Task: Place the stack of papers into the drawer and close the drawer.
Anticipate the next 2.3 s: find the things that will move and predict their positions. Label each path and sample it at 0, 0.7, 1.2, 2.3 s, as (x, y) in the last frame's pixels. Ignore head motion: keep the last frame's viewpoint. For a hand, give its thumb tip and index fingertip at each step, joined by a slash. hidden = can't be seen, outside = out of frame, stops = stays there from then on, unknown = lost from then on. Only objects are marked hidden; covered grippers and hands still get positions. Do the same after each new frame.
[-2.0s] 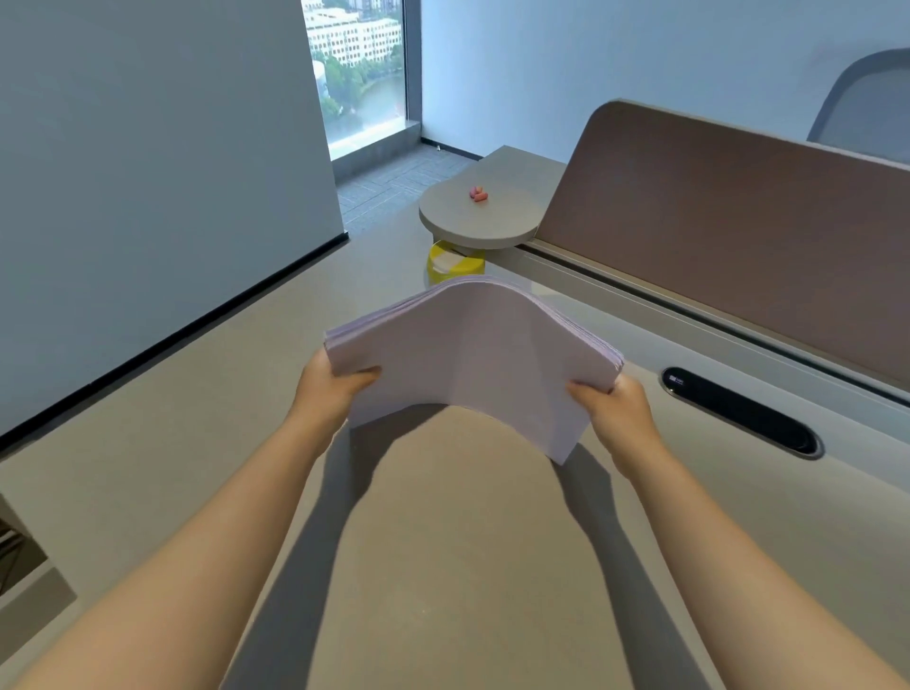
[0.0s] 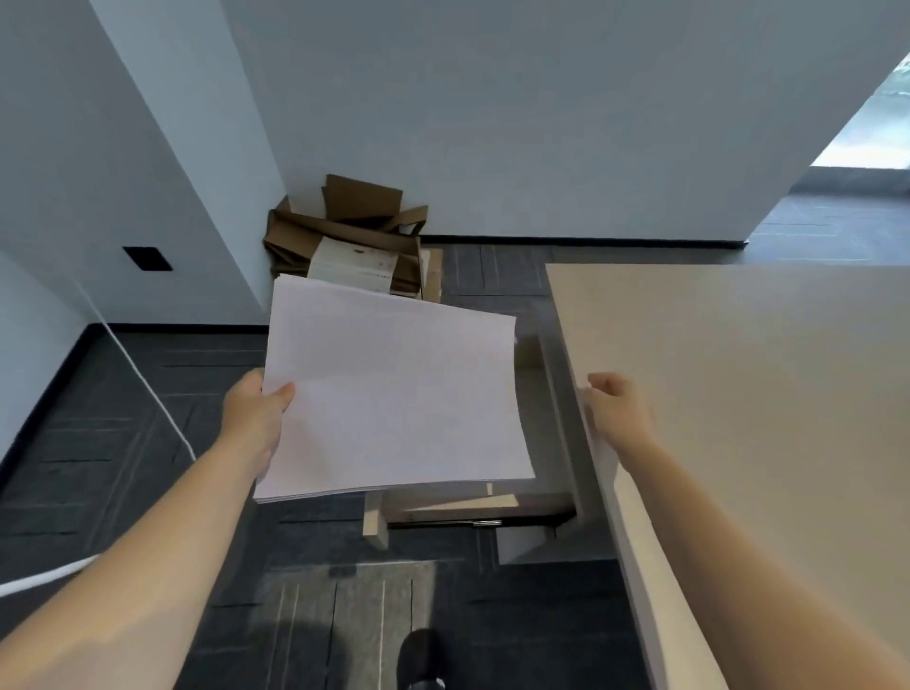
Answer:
stack of white papers: (394, 391) (486, 416) (501, 428) (547, 426)
light wooden drawer: (476, 501) (476, 501) (476, 501) (520, 411)
left hand: (291, 383)/(292, 370) (428, 406)/(426, 400) (452, 428)/(445, 419) (474, 406)/(482, 400)
right hand: (581, 387)/(585, 375) (589, 387)/(590, 365) (589, 387)/(591, 367) (600, 402)/(606, 378)

